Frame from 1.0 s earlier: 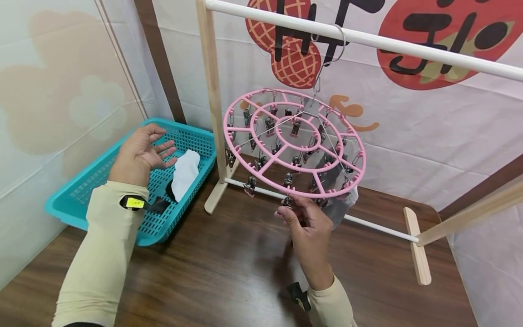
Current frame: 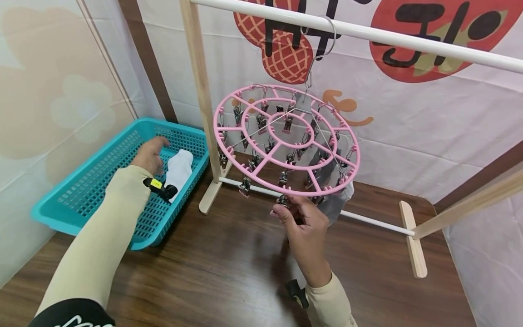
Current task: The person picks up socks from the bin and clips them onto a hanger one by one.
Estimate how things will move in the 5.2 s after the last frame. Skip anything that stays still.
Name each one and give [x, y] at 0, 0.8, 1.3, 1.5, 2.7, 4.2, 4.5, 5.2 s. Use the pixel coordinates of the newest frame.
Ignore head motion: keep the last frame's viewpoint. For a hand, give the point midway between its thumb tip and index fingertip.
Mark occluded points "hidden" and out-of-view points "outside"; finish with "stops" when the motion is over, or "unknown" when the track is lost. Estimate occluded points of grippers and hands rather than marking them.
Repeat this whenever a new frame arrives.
white sock: [179, 172] [179, 172] [181, 172] [181, 171] [181, 166] [186, 141] [184, 137] [187, 133]
left hand: [149, 147] [159, 154] [165, 157] [171, 158] [169, 143] [159, 124] [161, 118] [166, 112]

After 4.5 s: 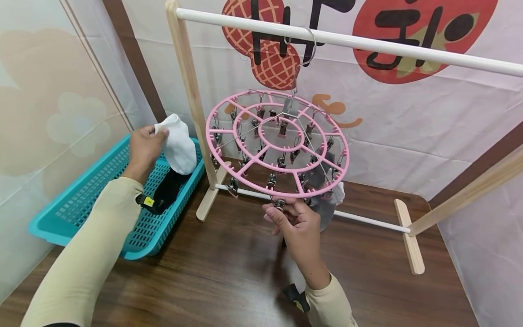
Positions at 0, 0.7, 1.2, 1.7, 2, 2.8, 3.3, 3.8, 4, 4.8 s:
white sock: [178, 145] [181, 141] [179, 142] [180, 154] [180, 164] [188, 182] [191, 197] [214, 235] [226, 237] [244, 242]
left hand: [155, 128] [160, 122] [159, 121] [159, 131] [162, 137] [174, 150] [185, 171] [211, 212] [223, 218] [244, 224]

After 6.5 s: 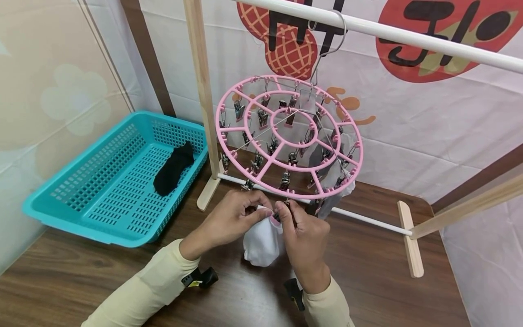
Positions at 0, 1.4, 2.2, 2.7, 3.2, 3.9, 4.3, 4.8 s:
white sock: [263, 242] [277, 225] [279, 234] [279, 234] [279, 234] hidden hidden hidden
left hand: [260, 213] [240, 217] [207, 187] [191, 160] [185, 150] [178, 142] [176, 140] [171, 139]
right hand: [269, 205] [284, 192] [282, 211] [265, 200] [260, 197] [256, 202] stops

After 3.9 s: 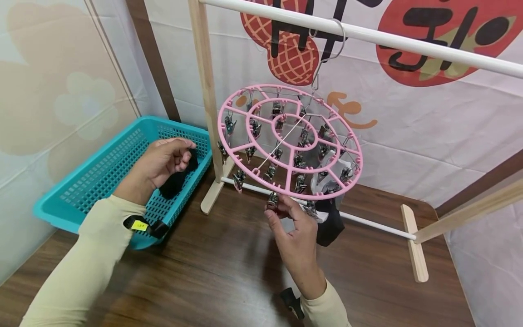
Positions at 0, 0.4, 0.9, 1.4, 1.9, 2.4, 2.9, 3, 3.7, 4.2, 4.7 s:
black sock: [177, 180] [177, 180] [177, 180] [177, 180] [177, 180] [188, 167] [190, 166] [191, 166] [194, 169] [198, 166] [204, 157]
left hand: [184, 145] [181, 143] [177, 143] [173, 144] [170, 148] [174, 153] [169, 152] [170, 153] [180, 161] [182, 158] [181, 146]

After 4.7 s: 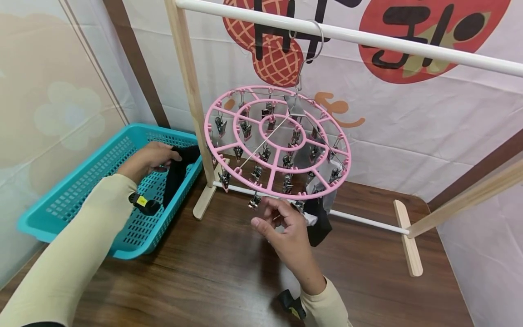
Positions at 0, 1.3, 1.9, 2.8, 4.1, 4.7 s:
black sock: [177, 170] [161, 158] [167, 174] [194, 204] [234, 239] [244, 246]
left hand: [170, 152] [156, 141] [159, 155] [185, 191] [235, 222] [247, 229]

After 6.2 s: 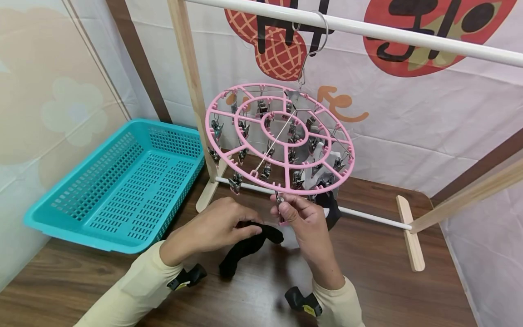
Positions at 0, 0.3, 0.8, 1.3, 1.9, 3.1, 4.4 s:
black sock: [248, 245] [254, 243] [266, 240] [270, 236] [268, 233] [265, 229] [269, 222]
left hand: [252, 229] [256, 227] [268, 223] [269, 218] [266, 219] [260, 217] [249, 216]
right hand: [265, 201] [265, 202] [272, 200] [275, 196] [273, 196] [271, 196] [269, 197]

